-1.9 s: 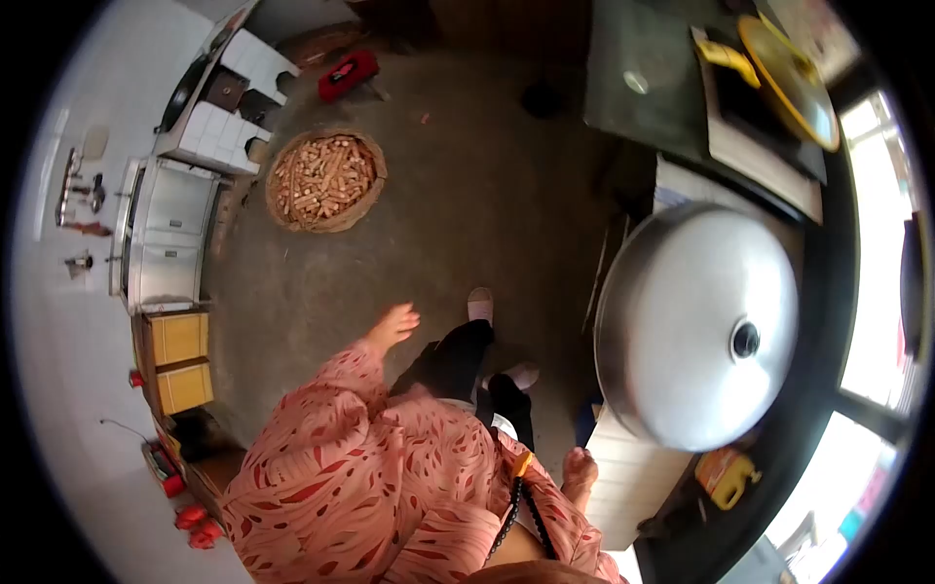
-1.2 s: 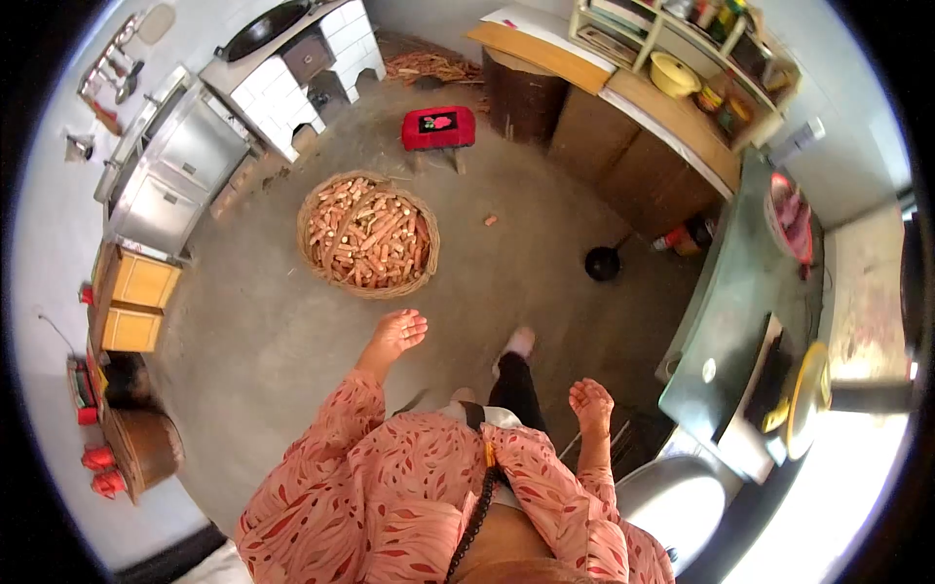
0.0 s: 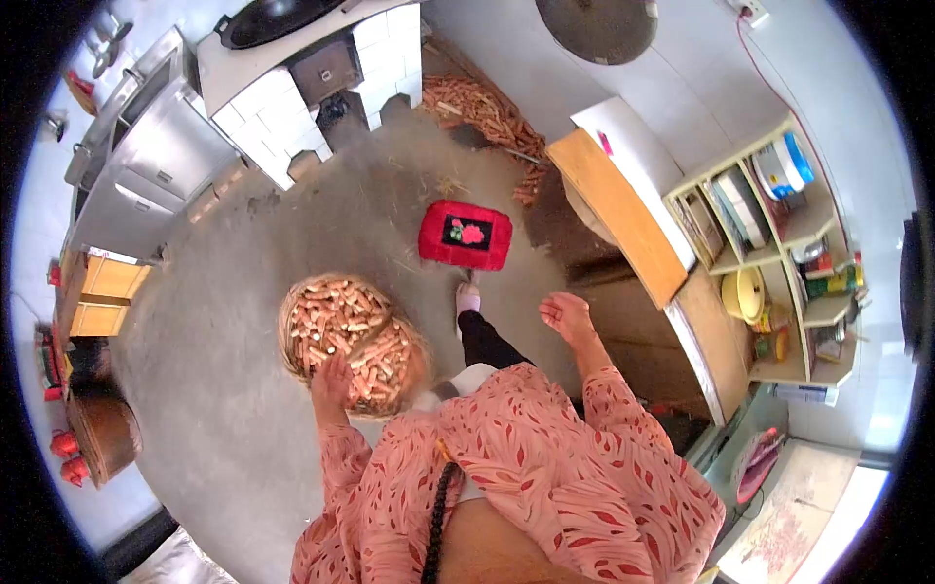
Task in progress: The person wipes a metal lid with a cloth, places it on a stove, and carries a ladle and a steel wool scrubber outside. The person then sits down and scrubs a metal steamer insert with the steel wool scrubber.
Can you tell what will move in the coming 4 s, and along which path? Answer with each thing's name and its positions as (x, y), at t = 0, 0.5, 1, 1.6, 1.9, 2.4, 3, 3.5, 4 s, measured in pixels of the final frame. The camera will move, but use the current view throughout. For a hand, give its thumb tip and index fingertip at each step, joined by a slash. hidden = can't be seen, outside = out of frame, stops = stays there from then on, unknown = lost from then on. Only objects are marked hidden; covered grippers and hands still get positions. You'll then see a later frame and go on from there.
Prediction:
pinkish-brown cloth: hidden hidden outside outside outside outside (177, 121) (97, 233) (103, 375)
left hand: (323, 359)/(330, 356) (314, 282)/(322, 279) (242, 187)/(247, 187) (239, 205)/(243, 204) (260, 148)/(264, 148) (260, 135)/(266, 139) (163, 134)/(173, 135) (90, 268)/(92, 269) (91, 376)/(98, 366)
right hand: (555, 297)/(550, 294) (517, 177)/(513, 178) (437, 98)/(437, 101) (415, 12)/(419, 7) outside outside (173, 97)/(171, 106) (89, 219)/(94, 223) (117, 356)/(121, 361)

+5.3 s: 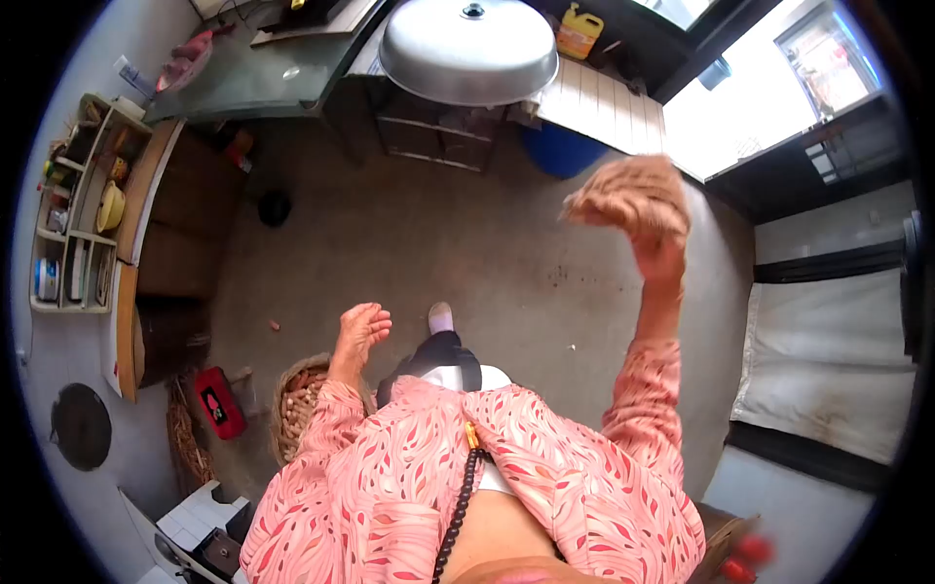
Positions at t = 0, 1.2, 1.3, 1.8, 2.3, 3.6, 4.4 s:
pinkish-brown cloth: (631, 197) (518, 1) outside outside (527, 10) (444, 19) outside
left hand: (377, 304)/(382, 305) (476, 6)/(468, 0) (476, 10)/(468, 1) (479, 19)/(479, 6) (480, 22)/(479, 7) (466, 42)/(457, 22) (467, 3)/outside
right hand: (647, 209)/(632, 183) (506, 10)/(510, 2) (494, 3)/outside (489, 11)/(490, 3) (530, 13)/(526, 11) (476, 4)/outside (469, 7)/outside

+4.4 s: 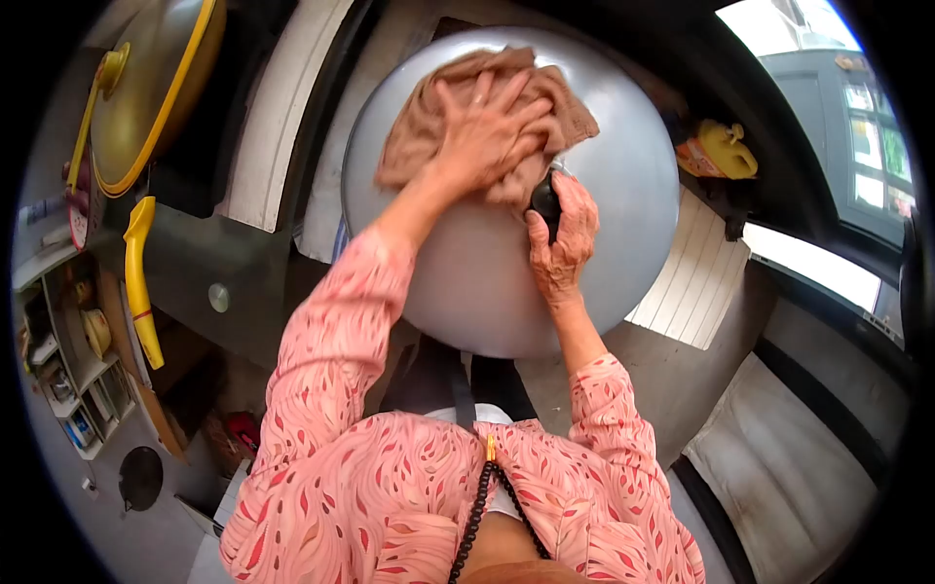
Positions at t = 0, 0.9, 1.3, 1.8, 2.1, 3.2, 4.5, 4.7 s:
large domed metal lid with black knob: (511, 193) (505, 201) (506, 220) (500, 212) (500, 212) (506, 219) (546, 253) (557, 250)
pinkish-brown cloth: (482, 126) (381, 285) (511, 359) (518, 380) (414, 333) (569, 259) hidden hidden
left hand: (533, 140)/(547, 106) (396, 288)/(356, 269) (522, 365)/(499, 348) (493, 382)/(503, 353) (393, 333)/(397, 323) (401, 311)/(409, 297) (406, 405)/(422, 367) (424, 434)/(417, 386)
right hand: (534, 209)/(560, 180) (529, 211)/(550, 182) (523, 222)/(549, 184) (521, 373)/(518, 347) (436, 344)/(406, 335) (580, 302)/(579, 279) (681, 322)/(674, 306) (728, 303)/(733, 297)

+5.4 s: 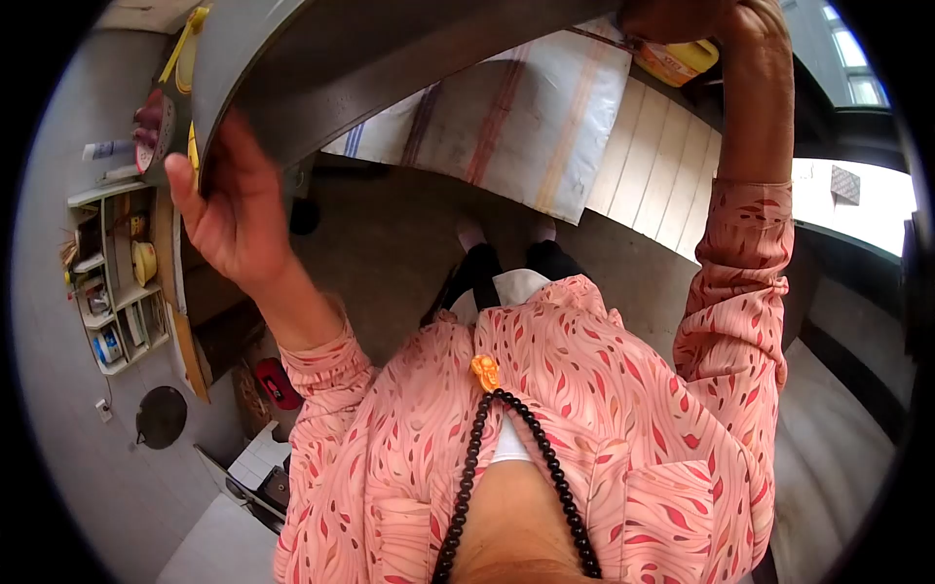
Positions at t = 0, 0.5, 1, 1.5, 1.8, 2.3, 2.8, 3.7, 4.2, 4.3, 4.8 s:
large domed metal lid with black knob: (380, 51) (342, 54) (353, 2) (247, 9) (247, 36) (202, 20) (185, 73) (170, 50) (151, 19) (146, 15) (162, 4)
pinkish-brown cloth: (654, 20) outside outside (420, 48) (370, 57) (227, 110) outside (176, 4) outside hidden outside
left hand: (171, 181)/(176, 98) (145, 334)/(52, 160) unknown
right hand: outside outside (276, 51)/(284, 36) (424, 66)/(422, 63) outside (263, 168)/(230, 141) outside (202, 16)/outside outside (176, 11)/outside outside

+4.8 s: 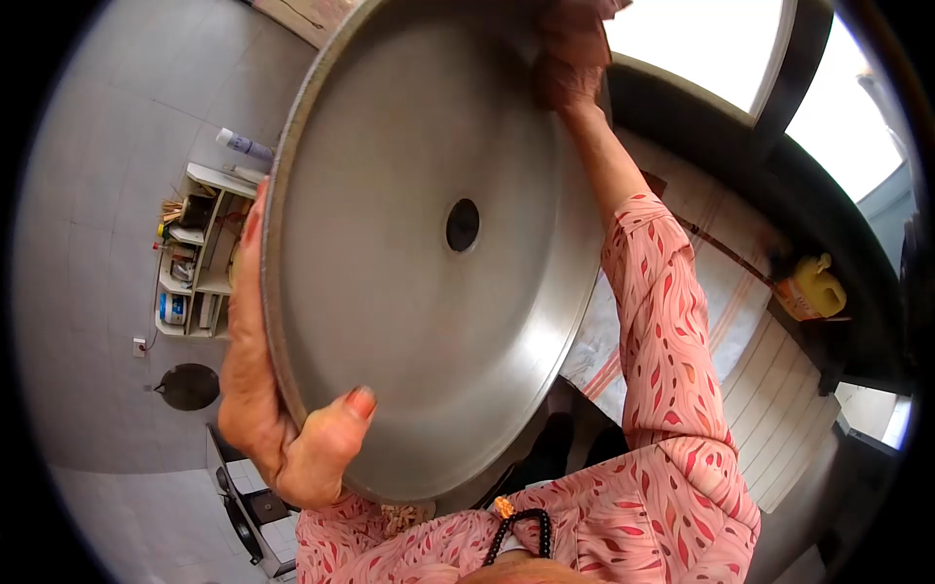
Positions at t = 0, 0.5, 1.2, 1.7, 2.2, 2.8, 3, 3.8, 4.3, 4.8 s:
large domed metal lid with black knob: (435, 237) (398, 288) (393, 478) (385, 501) (555, 342) (568, 404) (565, 456) (388, 450) (357, 493) (296, 545)
pinkish-brown cloth: (576, 32) (591, 259) (389, 489) (435, 507) (435, 507) (435, 507) (435, 507) (435, 507) hidden hidden
left hand: (347, 405)/(253, 231) (289, 397)/(210, 270) (340, 379)/(276, 222) (406, 448)/(371, 358) (417, 321)/(432, 304) (483, 373)/(486, 348) (489, 477)/(469, 445) (388, 497)/(385, 500) (370, 527)/(372, 532) (302, 572)/(303, 576)
right hand: (548, 47)/(552, 15) (580, 293)/(575, 269) (386, 486)/(372, 447) (583, 387)/(569, 284) (785, 500)/(783, 417) (801, 565)/(820, 530) unknown

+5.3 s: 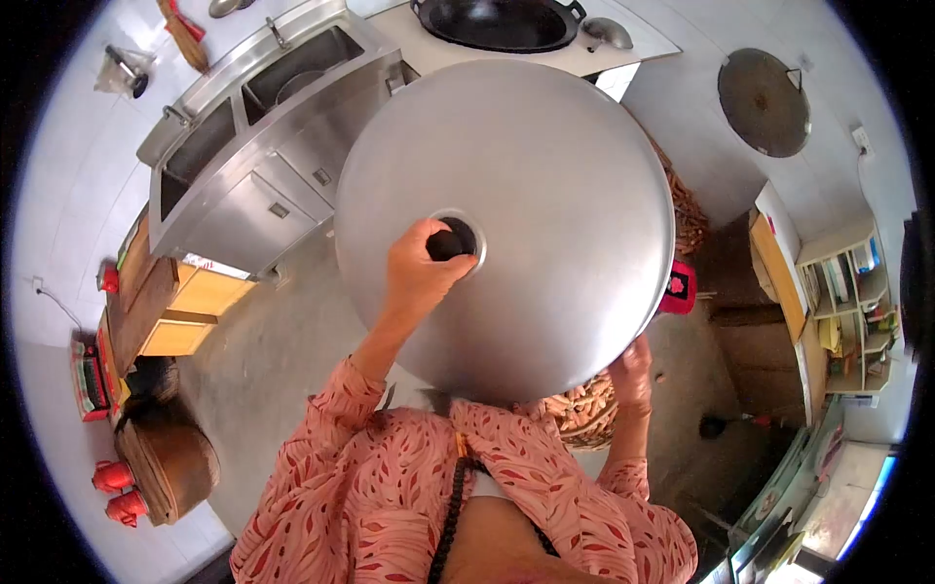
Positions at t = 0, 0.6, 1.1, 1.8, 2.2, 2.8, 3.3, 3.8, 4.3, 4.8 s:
large domed metal lid with black knob: (504, 234) (478, 66) (477, 18) (484, 19) (488, 26) (489, 29) (489, 19) stops
left hand: (469, 256)/(449, 238) (495, 17)/(486, 10) outside outside outside outside (524, 78)/(524, 72) (513, 101)/(503, 82) (507, 100)/(500, 88) (534, 91)/(527, 91)
right hand: (628, 343)/(625, 317) (555, 116)/(552, 129) (524, 70)/(540, 78) (510, 84)/(523, 74) (511, 85)/(524, 73) (512, 84)/(522, 74) (507, 89)/(518, 80) (602, 222)/(603, 224) (728, 133)/(725, 135) (800, 68)/(801, 75)

